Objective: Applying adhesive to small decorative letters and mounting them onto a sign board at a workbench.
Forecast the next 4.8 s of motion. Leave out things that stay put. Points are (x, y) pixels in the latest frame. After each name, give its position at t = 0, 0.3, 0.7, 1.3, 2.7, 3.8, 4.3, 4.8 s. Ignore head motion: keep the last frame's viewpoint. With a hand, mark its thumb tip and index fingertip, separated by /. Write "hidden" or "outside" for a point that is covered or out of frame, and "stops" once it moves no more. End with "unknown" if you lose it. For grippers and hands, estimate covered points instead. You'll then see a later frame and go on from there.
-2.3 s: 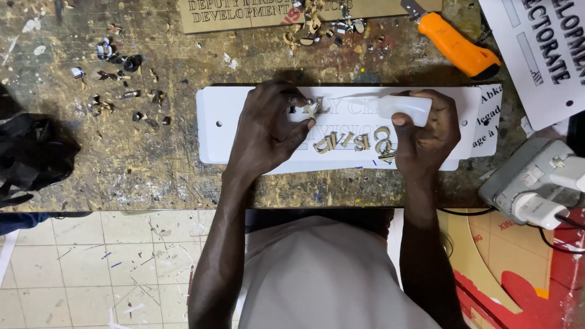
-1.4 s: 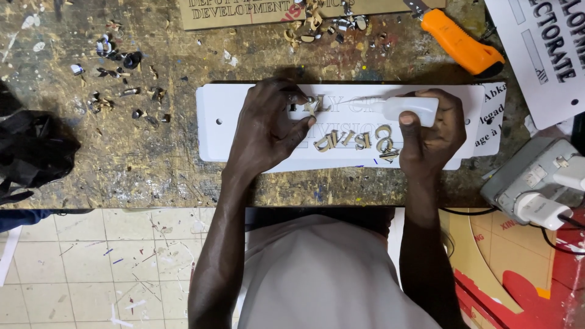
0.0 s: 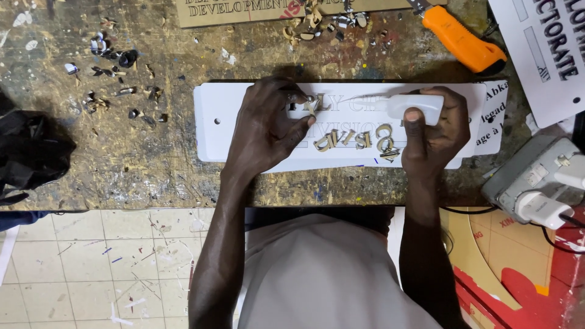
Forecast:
white glue bottle with thin nozzle: (414, 108) (417, 107) (420, 105) (445, 86) (420, 55) stops
small cut-out letter Y: (311, 102) (311, 102) (311, 102) (311, 104) (344, 124) (336, 102) stops
left hand: (311, 118)/(304, 104) (312, 118)/(304, 104) (313, 118)/(304, 103) (312, 120)/(301, 102) (337, 139)/(333, 119) (326, 121)/(325, 90) (323, 120)/(321, 89) (323, 120)/(320, 93)
right hand: (414, 115)/(426, 99) (417, 112)/(429, 97) (422, 108)/(435, 93) (439, 96)/(470, 87) (358, 141)/(360, 120) (344, 114)/(344, 98) (339, 113)/(339, 98) (338, 114)/(338, 97)

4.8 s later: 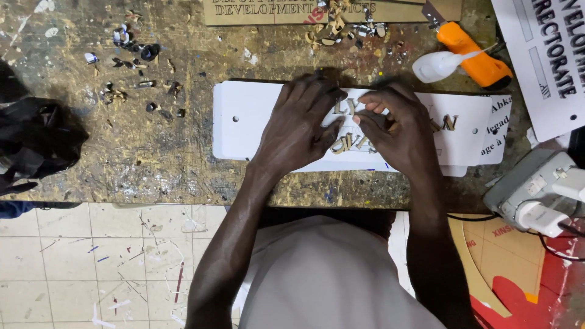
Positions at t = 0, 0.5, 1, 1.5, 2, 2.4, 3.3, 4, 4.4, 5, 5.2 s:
left hand: (343, 122)/(342, 96) (342, 122)/(341, 99) (342, 121)/(341, 99) (341, 121)/(341, 99) (340, 120)/(340, 98) (341, 120)/(341, 98) (340, 123)/(345, 109) (338, 121)/(345, 112) (334, 119)/(349, 109) stops

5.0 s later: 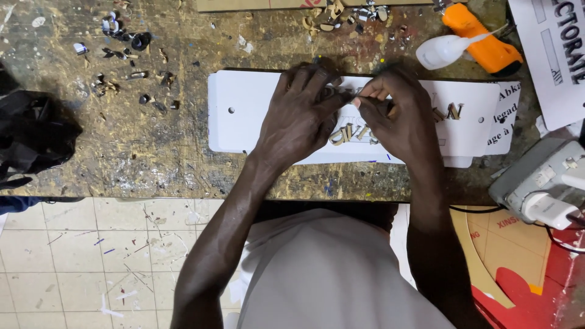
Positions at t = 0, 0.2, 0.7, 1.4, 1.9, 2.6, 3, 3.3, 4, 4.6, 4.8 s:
white glue bottle with thin nozzle: (441, 52) (441, 52) (441, 52) (441, 52) (441, 52) (441, 52) (441, 52) (441, 52) (452, 46) (528, 92) (510, 93)
small cut-out letter C: hidden hidden hidden hidden hidden hidden (406, 130) (406, 130) (423, 125) (409, 101) (369, 79)
left hand: (332, 112)/(351, 94) (333, 112)/(351, 96) (334, 111)/(348, 103) (339, 112)/(347, 88) (341, 114)/(355, 97) (348, 110)/(355, 91) (253, 79)/(257, 67) (310, 117)/(300, 91) (402, 131)/(424, 129) (400, 120)/(411, 102) (358, 92)/(370, 70)
right hand: (357, 101)/(365, 100) (356, 103)/(363, 100) (363, 102)/(361, 96) (373, 112)/(357, 108) (371, 108)/(356, 109) (375, 112)/(360, 109) (438, 104)/(433, 95) (429, 107)/(427, 97) (448, 57)/(467, 36) (529, 108)/(578, 75) (507, 104)/(556, 71)

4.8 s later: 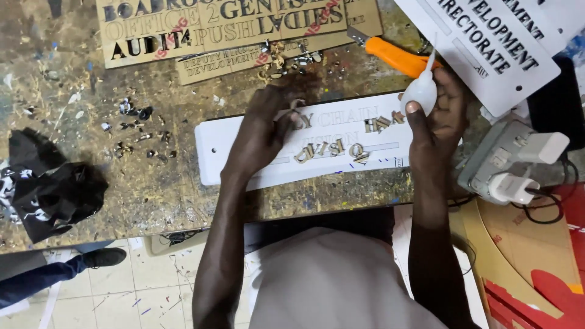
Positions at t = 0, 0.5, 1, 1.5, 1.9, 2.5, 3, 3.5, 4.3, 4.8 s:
white glue bottle with thin nozzle: (420, 94) (430, 93) (423, 102) (399, 113) (391, 118) (386, 117) (386, 116) (385, 116) (387, 117) (382, 117)
small cut-out letter C: (298, 106) (295, 116) (267, 105) (292, 108) (302, 111) stops
left hand: (295, 117)/(298, 99) (298, 125)/(296, 111) (270, 113)/(265, 94) (293, 114)/(292, 99) (303, 118)/(304, 104) stops
right hand: (413, 103)/(440, 71) (428, 101)/(445, 78) (417, 106)/(431, 90) (393, 118)/(407, 105) (386, 123)/(397, 111) (381, 121)/(392, 112) (381, 119)/(392, 111) (381, 120)/(391, 111) (381, 121)/(392, 111) (376, 122)/(387, 111)

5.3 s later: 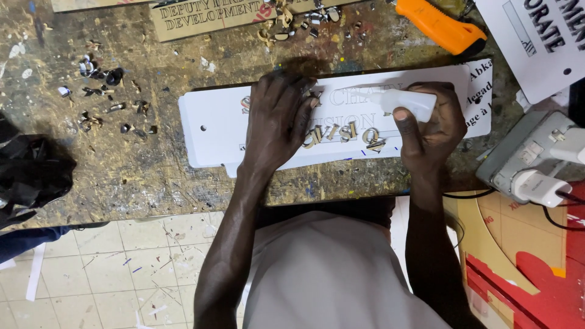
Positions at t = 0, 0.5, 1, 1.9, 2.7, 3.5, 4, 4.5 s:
white glue bottle with thin nozzle: (408, 104) (406, 105) (408, 107) (418, 107) (398, 53) (378, 31) stops
small cut-out letter C: (314, 91) (313, 91) (313, 93) (314, 93) (320, 95) (334, 99) stops
left hand: (314, 99)/(315, 81) (314, 98)/(315, 80) (313, 100)/(316, 79) (314, 100)/(314, 80) (318, 107)/(319, 80) (332, 108)/(328, 80) (334, 112)/(327, 81) (325, 108)/(325, 90)
right hand: (400, 109)/(414, 95) (400, 113)/(413, 97) (402, 113)/(414, 99) (414, 110)/(425, 100) (387, 66)/(403, 32) (344, 107)/(335, 93) (345, 100)/(335, 87) (343, 96)/(337, 90)

